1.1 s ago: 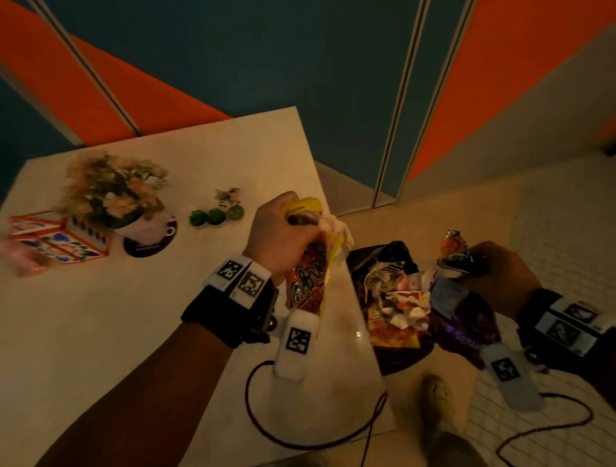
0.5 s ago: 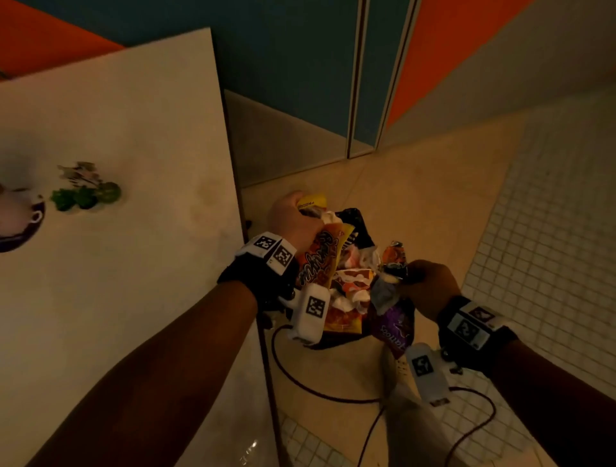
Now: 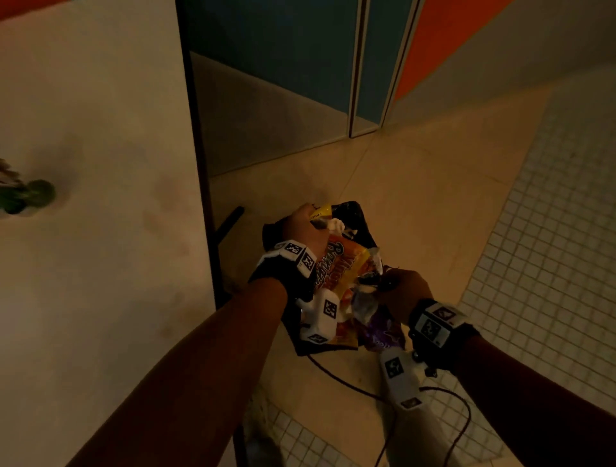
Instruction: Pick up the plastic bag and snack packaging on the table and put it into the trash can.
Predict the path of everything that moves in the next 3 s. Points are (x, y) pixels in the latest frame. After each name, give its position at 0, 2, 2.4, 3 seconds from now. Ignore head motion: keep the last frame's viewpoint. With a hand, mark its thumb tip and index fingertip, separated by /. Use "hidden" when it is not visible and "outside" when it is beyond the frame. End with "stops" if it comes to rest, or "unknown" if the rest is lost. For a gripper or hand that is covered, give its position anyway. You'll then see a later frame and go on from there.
orange and yellow snack packaging: (339, 260) hidden hidden (360, 275)
purple plastic wrapper bunch: (377, 318) hidden (365, 317) (359, 321)

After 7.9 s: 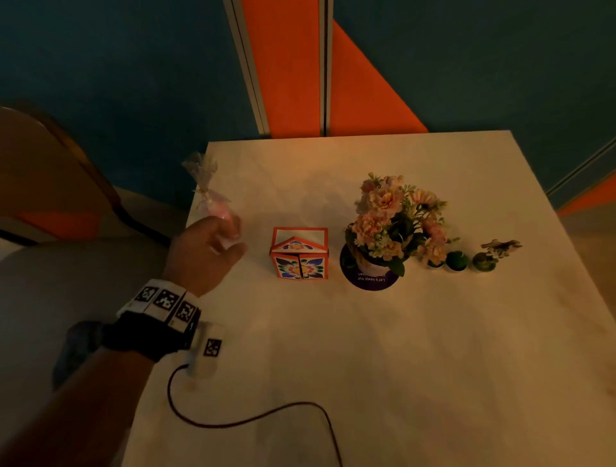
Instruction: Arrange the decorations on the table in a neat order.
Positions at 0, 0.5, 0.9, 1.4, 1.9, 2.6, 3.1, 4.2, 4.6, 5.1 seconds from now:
colorful house-shaped box: (299, 255) (292, 260) (278, 239) (268, 217) (267, 214) stops
pot of pink flowers: (393, 228) (393, 228) (393, 228) (393, 228) (393, 228) (393, 228) (405, 226) (327, 189) stops

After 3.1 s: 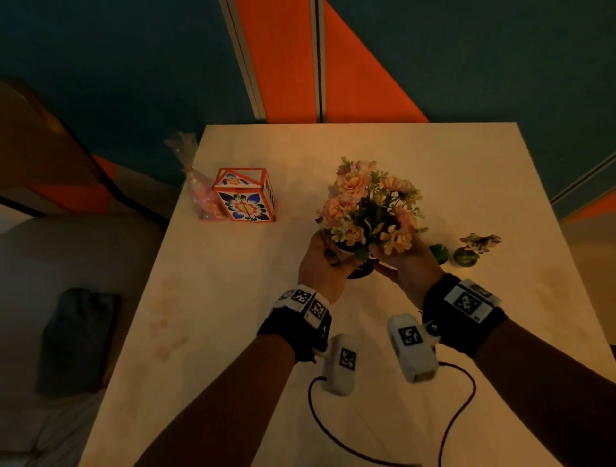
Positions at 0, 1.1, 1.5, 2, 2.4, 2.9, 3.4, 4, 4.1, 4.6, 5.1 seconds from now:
pot of pink flowers: (369, 212) (304, 173) stops
small green succulent: (416, 250) (416, 250) (416, 250) (425, 251) (358, 210) (349, 213) (341, 212) stops
small green succulent: (438, 254) (438, 254) (438, 254) (436, 255) (416, 246) (391, 235) (360, 214) stops
left hand: (359, 257)/(340, 233) (300, 213)/(287, 204) (359, 261)/(358, 250) (418, 256)/(426, 240) (348, 222)/(356, 205) (340, 223)/(348, 205) (334, 253)/(337, 243) (358, 252)/(359, 247) (379, 253)/(379, 248) (432, 279)/(430, 276) unknown
right hand: (369, 249)/(379, 220) (307, 207)/(324, 185) (427, 272)/(425, 251) (443, 271)/(432, 239) (435, 259)/(423, 243) (392, 234)/(388, 222) (361, 211)/(361, 209) (408, 272)/(404, 266) (445, 301)/(443, 299) (448, 263)/(462, 248) unknown

